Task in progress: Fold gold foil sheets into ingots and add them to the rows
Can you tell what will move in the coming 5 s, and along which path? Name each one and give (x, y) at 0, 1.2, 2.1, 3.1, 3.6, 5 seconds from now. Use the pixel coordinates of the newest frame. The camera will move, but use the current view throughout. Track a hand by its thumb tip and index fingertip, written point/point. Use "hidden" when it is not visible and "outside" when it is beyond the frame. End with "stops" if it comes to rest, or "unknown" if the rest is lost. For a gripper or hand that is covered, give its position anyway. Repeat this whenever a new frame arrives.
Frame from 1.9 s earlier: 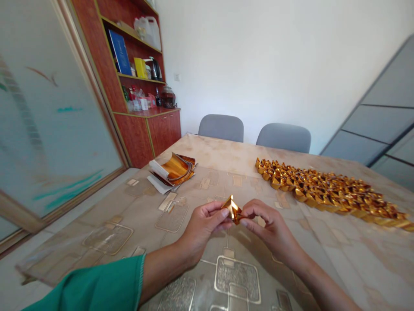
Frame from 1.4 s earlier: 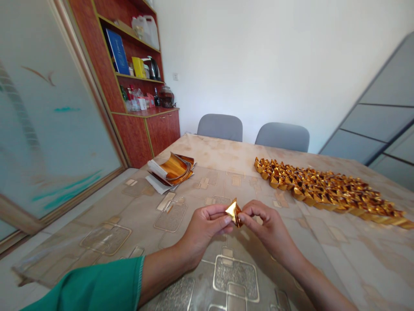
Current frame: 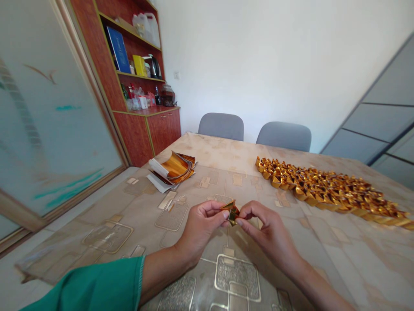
folded gold foil ingot: (232, 212) (230, 208) (233, 211) (239, 220) (238, 223) (242, 220)
left hand: (235, 213)/(229, 209) (231, 207)/(226, 203) (235, 215)/(231, 208) (240, 220)/(235, 220) (239, 222)/(235, 225) (239, 224)/(237, 215)
right hand: (238, 219)/(240, 224) (237, 217)/(238, 220) (236, 217)/(242, 227) (239, 214)/(245, 223) (237, 215)/(239, 221) (243, 208)/(246, 216)

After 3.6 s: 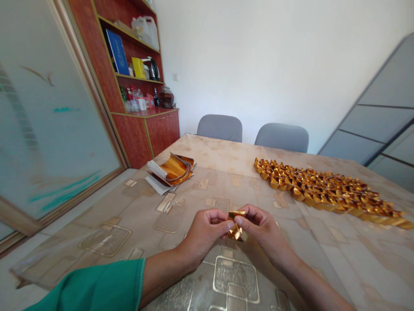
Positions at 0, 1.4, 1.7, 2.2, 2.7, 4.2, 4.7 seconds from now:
folded gold foil ingot: (236, 225) (240, 221) (240, 221) (241, 217) (240, 220) (240, 229) (238, 229)
left hand: (238, 223)/(234, 226) (237, 225)/(236, 217) (233, 222)/(231, 223) stops
right hand: (235, 217)/(238, 222) (241, 210)/(244, 218) (240, 211)/(243, 220) (256, 204)/(239, 218) (246, 215)/(236, 220) (244, 222)/(238, 228) (242, 222)/(238, 232)

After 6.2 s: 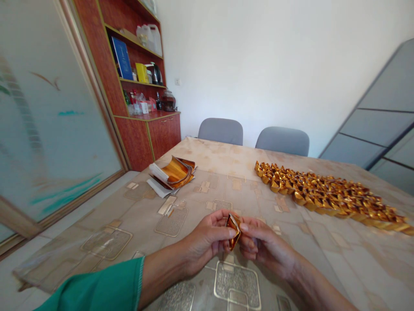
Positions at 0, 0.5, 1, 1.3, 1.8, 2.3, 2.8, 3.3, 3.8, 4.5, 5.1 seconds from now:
folded gold foil ingot: (233, 232) (237, 216) (236, 226) (232, 222) (232, 225) (228, 232) (228, 223) (233, 219) (234, 220) (231, 218) (233, 207)
left hand: (241, 234)/(238, 221) (233, 220)/(231, 209) (237, 224)/(235, 216) (233, 218)/(232, 212) (232, 218)/(235, 219) (231, 221)/(232, 224) (222, 203)/(230, 219) (238, 226)/(241, 231) (237, 228)/(244, 224) (236, 223)/(239, 226) (228, 212)/(232, 200)
right hand: (240, 225)/(239, 234) (244, 229)/(240, 223) (242, 224)/(231, 221) (243, 220)/(239, 220) (241, 221)/(243, 215) (243, 229)/(232, 228) (236, 227)/(240, 234) (234, 227)/(243, 233) (233, 226)/(244, 234) (237, 224)/(239, 231) (245, 211)/(244, 223)

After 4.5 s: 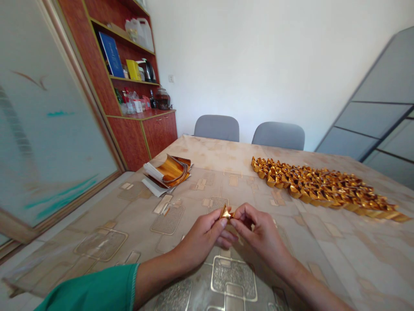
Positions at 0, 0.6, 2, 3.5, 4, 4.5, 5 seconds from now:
folded gold foil ingot: (227, 213) (228, 203) (228, 226) (226, 227) (226, 228) (232, 208) (236, 222)
left hand: (232, 219)/(235, 221) (223, 208)/(228, 196) (234, 226)/(236, 216) (232, 218)/(238, 217) (235, 224)/(238, 219) (233, 221)/(230, 208) (230, 221)/(234, 221)
right hand: (232, 219)/(235, 226) (240, 207)/(239, 218) (233, 221)/(232, 228) (233, 222)/(228, 228) (233, 222)/(226, 225) (239, 215)/(235, 215) (242, 218)/(230, 222)

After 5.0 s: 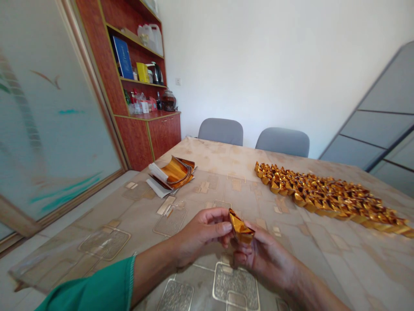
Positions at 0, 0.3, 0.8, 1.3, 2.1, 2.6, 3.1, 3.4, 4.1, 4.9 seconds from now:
folded gold foil ingot: (241, 228) (241, 233) (237, 228) (235, 229) (240, 236) (239, 237) (234, 225) (231, 216) (235, 220) (233, 215)
left hand: (235, 226)/(239, 227) (237, 234)/(238, 234) (235, 226)/(233, 217) (231, 221)/(233, 221) (236, 232)/(234, 222) (236, 229)/(237, 235) (229, 220)/(236, 221) (225, 216)/(230, 217) (229, 220)/(233, 220) (232, 222)/(232, 216)
right hand: (247, 224)/(234, 228) (247, 225)/(242, 244) (245, 223)/(245, 238) (242, 225)/(238, 234) (238, 235)/(228, 230) (235, 236)/(231, 237) (241, 221)/(232, 226) (237, 235)/(238, 218) (234, 234)/(230, 224) (240, 225)/(235, 222)

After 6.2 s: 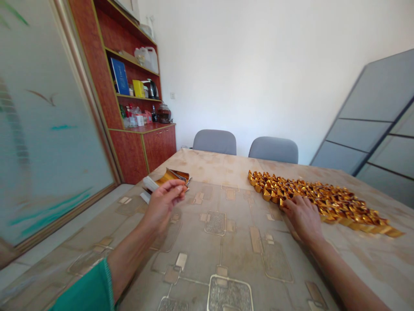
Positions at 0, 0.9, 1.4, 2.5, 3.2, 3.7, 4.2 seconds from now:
gold foil sheet with white back: (166, 178) (166, 183) (165, 182) (167, 184) (183, 196) (240, 217) (222, 240)
left hand: (185, 187)/(183, 186) (162, 197)/(166, 195) (166, 196)/(165, 188) (160, 188)/(164, 190) (176, 187)/(183, 190) (212, 230)/(226, 233) (203, 233)/(215, 214)
right hand: (286, 206)/(287, 209) (261, 217)/(257, 218) (261, 219)/(257, 221) (259, 220)/(255, 224) (257, 216)/(253, 216) (251, 218)/(247, 215) (240, 256)/(237, 257)

